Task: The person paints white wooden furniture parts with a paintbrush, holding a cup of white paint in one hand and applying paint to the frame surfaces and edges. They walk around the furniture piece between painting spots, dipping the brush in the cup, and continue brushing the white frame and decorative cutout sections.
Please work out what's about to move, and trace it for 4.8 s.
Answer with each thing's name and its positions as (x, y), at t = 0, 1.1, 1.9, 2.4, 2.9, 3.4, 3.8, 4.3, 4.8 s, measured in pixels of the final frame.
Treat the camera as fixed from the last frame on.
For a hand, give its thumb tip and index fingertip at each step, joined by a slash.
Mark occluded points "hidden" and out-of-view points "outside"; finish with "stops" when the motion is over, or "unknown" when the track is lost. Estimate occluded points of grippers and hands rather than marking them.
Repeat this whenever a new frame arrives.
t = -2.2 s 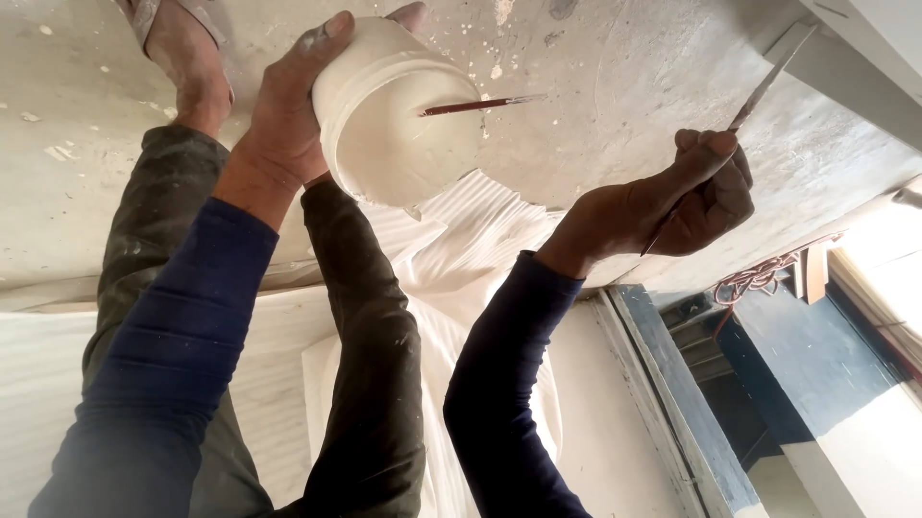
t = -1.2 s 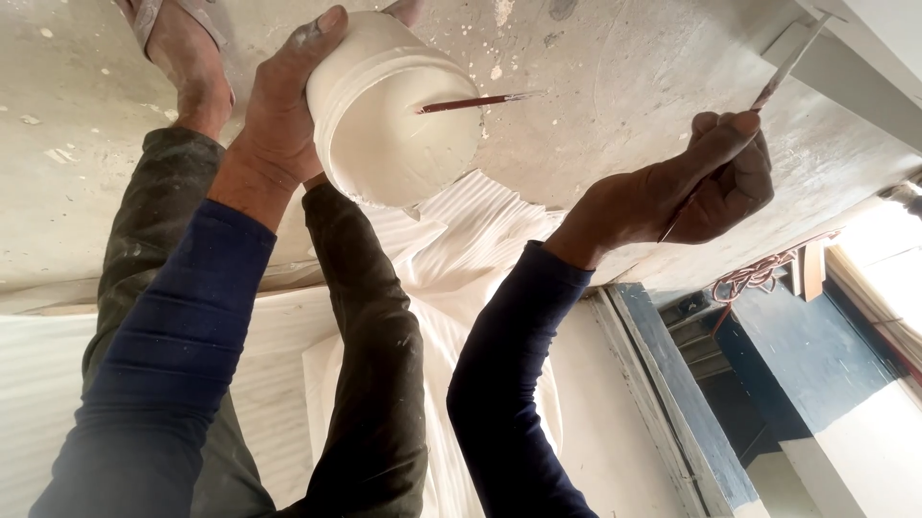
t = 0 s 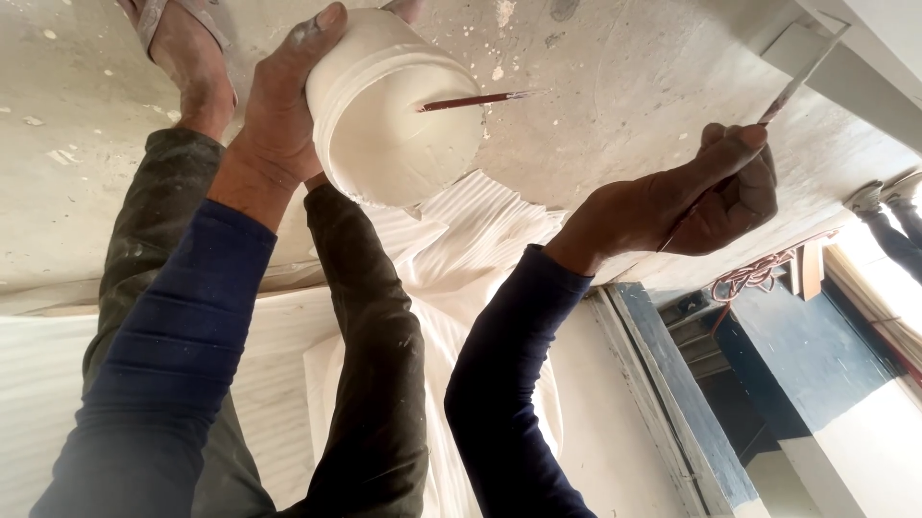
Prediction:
white plastic paint cup: (393, 108) (412, 180) (611, 378) (665, 374) (694, 334) (715, 325) (729, 319) (777, 358) (762, 376)
thin red paintbrush with long white-coated tip: (755, 132) (601, 255) (636, 465) (668, 455) (709, 429) (741, 442) (773, 435) (779, 433) (750, 436)
thin red paintbrush with small fine tip: (477, 99) (480, 181) (620, 382) (670, 386) (697, 344) (709, 340) (715, 336) (760, 363) (749, 381)
left hand: (327, 19)/(406, 5) (382, 105)/(451, 102) (659, 348)/(629, 328) (717, 355)/(675, 327) (762, 305)/(698, 288) (785, 286)/(722, 273) (795, 281)/(729, 273) (833, 328)/(774, 319) (816, 357)/(757, 338)
right hand: (733, 161)/(711, 149) (618, 258)/(607, 256) (640, 480)/(633, 466) (664, 440)/(680, 440) (695, 430)/(721, 435) (733, 431)/(753, 438) (765, 433)/(786, 431) (776, 431)/(789, 429) (751, 432)/(755, 432)

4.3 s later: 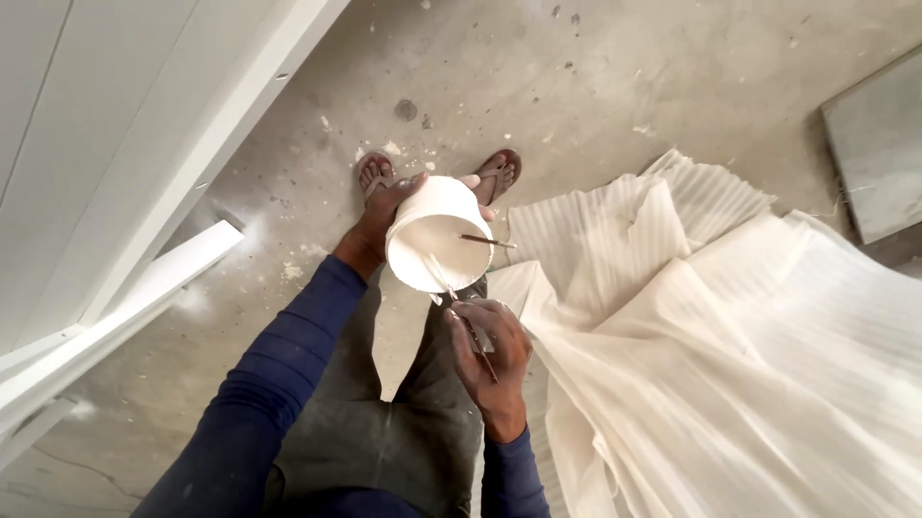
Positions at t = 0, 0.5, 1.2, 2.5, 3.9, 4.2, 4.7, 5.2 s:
white plastic paint cup: (438, 236) (562, 241) (550, 233) (385, 182) (377, 179) (376, 169) (377, 161) (376, 155)
thin red paintbrush with long white-coated tip: (464, 317) (596, 334) (599, 322) (489, 18) outside outside outside outside
thin red paintbrush with small fine tip: (487, 240) (616, 250) (602, 235) (426, 185) (417, 182) (415, 172) (415, 165) (415, 160)
left hand: (420, 174)/(476, 184) (563, 171)/(603, 182) (544, 165)/(590, 176) (366, 116)/(425, 137) (358, 116)/(401, 142) (357, 101)/(415, 128) (353, 96)/(417, 120) (354, 87)/(416, 111)
right hand: (451, 317)/(460, 306) (584, 328)/(598, 325) (623, 327)/(612, 318) (500, 21)/(489, 12) outside outside outside outside

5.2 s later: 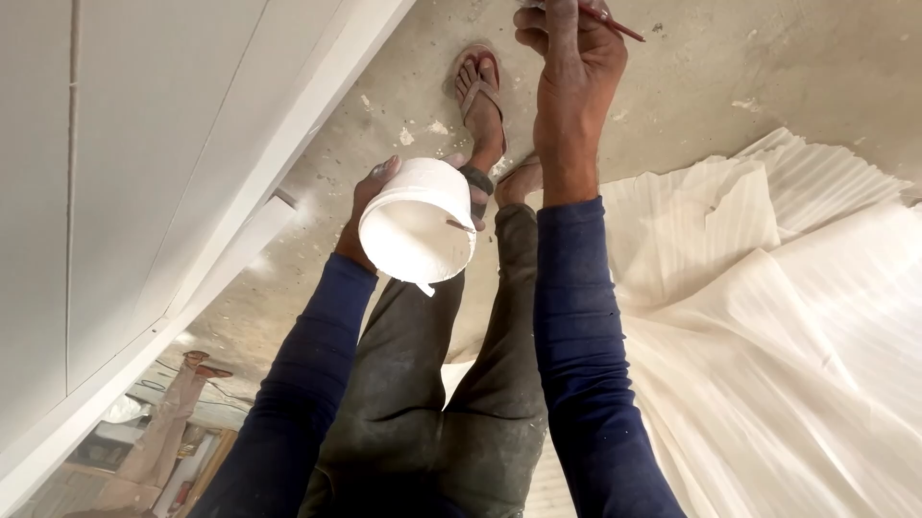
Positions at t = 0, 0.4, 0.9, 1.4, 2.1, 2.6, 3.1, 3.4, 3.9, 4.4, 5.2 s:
white plastic paint cup: (418, 222) (417, 221) (417, 219) (419, 220) (418, 223) (390, 236) (395, 232) (415, 238) (467, 255) (462, 357) outside
thin red paintbrush with long white-coated tip: (591, 13) (590, 15) (586, 17) (549, 43) (598, 44) (569, 36) (549, 31) (578, 209) hidden hidden outside
thin red paintbrush with small fine tip: (461, 224) (460, 224) (461, 222) (461, 223) (460, 229) hidden hidden hidden hidden (525, 363) outside
left hand: (390, 154)/(463, 156) (389, 155)/(463, 158) (391, 151)/(465, 157) (389, 154)/(463, 158) (390, 157)/(464, 158) (362, 169)/(434, 173) (370, 167)/(443, 171) (396, 168)/(468, 178) (457, 180)/(525, 193) (444, 279)/(544, 276) outside
right hand: (561, 1)/(528, 6) (559, 2)/(528, 11) (556, 4)/(527, 12) (523, 27)/(522, 4) (582, 47)/(565, 22) outside (539, 54)/(536, 27) (521, 247)/(565, 203) (595, 220)/(608, 197) (532, 335)/(589, 296) outside/(681, 481)

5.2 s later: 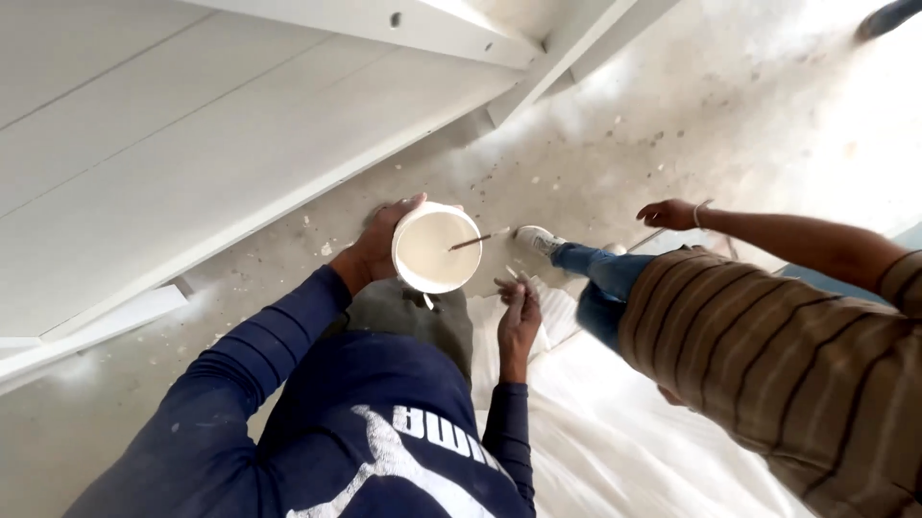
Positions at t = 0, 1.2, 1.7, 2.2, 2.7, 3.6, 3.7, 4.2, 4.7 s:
white plastic paint cup: (436, 248) (458, 233) (463, 205) (439, 198) (364, 189) (272, 222) (278, 215) (290, 210) (279, 209)
thin red paintbrush with long white-coated tip: (521, 285) (515, 282) (519, 278) (497, 260) (461, 204) (434, 195) (458, 167) (302, 110) (245, 108)
thin red paintbrush with small fine tip: (477, 239) (500, 205) (496, 169) (465, 159) (388, 142) (302, 163) (308, 156) (324, 156) (313, 156)
left hand: (422, 197)/(461, 215) (406, 193)/(456, 181) (398, 174)/(423, 165) (364, 188)/(388, 161) (273, 167)/(347, 153) (186, 176)/(235, 176) (193, 171)/(234, 173) (209, 161)/(262, 163) (199, 162)/(248, 161)
right hand: (518, 287)/(517, 274) (513, 281)/(512, 271) (524, 284)/(520, 278) (510, 264)/(504, 262) (481, 190)/(457, 203) (466, 178)/(434, 185) (491, 160)/(456, 168) (300, 123)/(317, 84) (217, 79)/(213, 65)

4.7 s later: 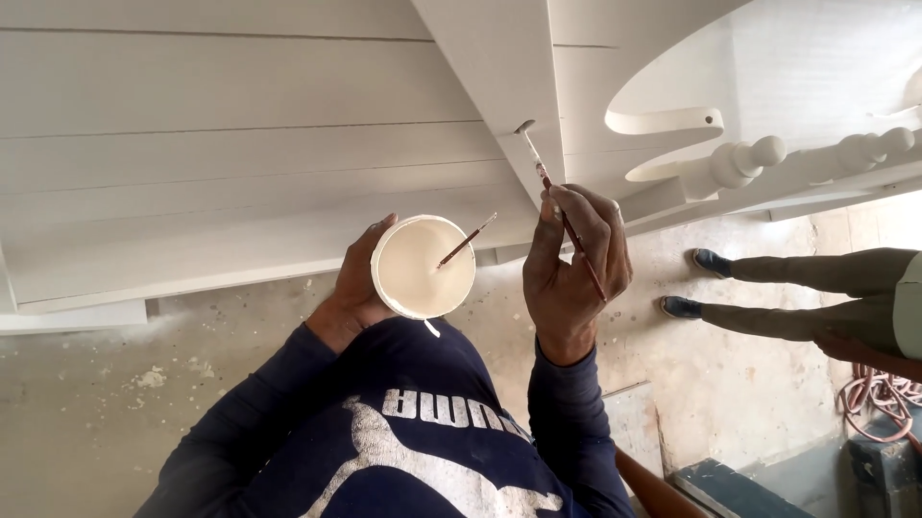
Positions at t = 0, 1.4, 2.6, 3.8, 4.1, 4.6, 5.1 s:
white plastic paint cup: (424, 266) (417, 269) (419, 271) (422, 273) (425, 271) (440, 267) (441, 274)
thin red paintbrush with long white-coated tip: (562, 214) (580, 202) (571, 209) (595, 193) (597, 200) (656, 181) (664, 68)
left hand: (390, 216)/(418, 227) (386, 219)/(409, 230) (387, 220)/(414, 233) (388, 228)/(422, 232) (389, 228)/(423, 232) (395, 231)/(424, 232) (390, 244)/(424, 239)
right hand: (553, 197)/(563, 193) (570, 177)/(578, 176) (560, 182)/(570, 180) (583, 176)/(584, 169) (591, 188)/(589, 182) (578, 202)/(617, 204) (523, 97)/(620, 86)

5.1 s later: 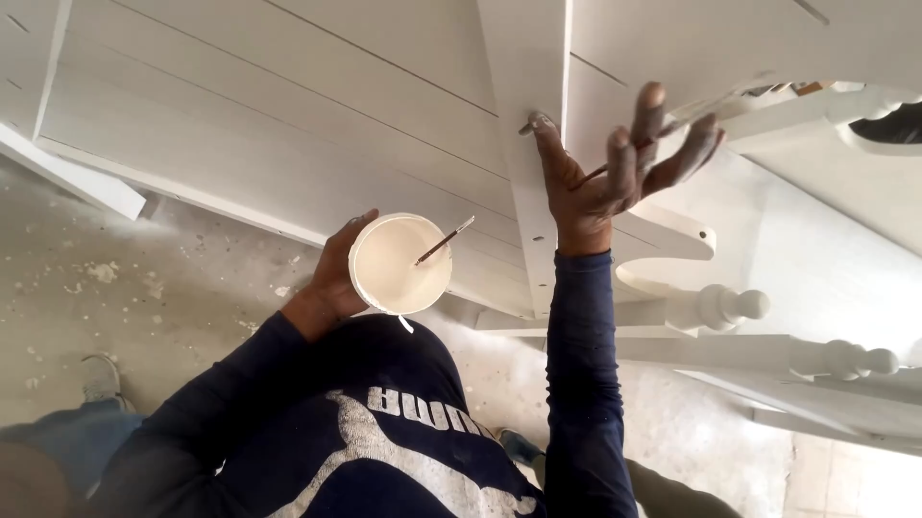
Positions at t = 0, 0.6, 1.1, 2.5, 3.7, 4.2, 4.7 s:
white plastic paint cup: (401, 263) (387, 258) (383, 247) (409, 247) (402, 243) (403, 249) (405, 254)
thin red paintbrush with long white-coated tip: (655, 137) (628, 283) (525, 320) (452, 285) (438, 291) (430, 299) (439, 307)
thin red paintbrush with small fine tip: (445, 240) (431, 235) (430, 224) (453, 228) (445, 225) (448, 230) (449, 238)
left hand: (368, 212)/(401, 224) (353, 209)/(374, 218) (349, 206)/(372, 202) (370, 193)/(407, 211) (365, 187)/(401, 209) (369, 193)/(404, 213) (372, 196)/(405, 216)
right hand: (533, 122)/(610, 126) (508, 285)/(589, 289) (476, 345)/(518, 320) (442, 273)/(440, 274) (435, 290)/(434, 283) (425, 296)/(432, 288) (423, 301)/(430, 293)

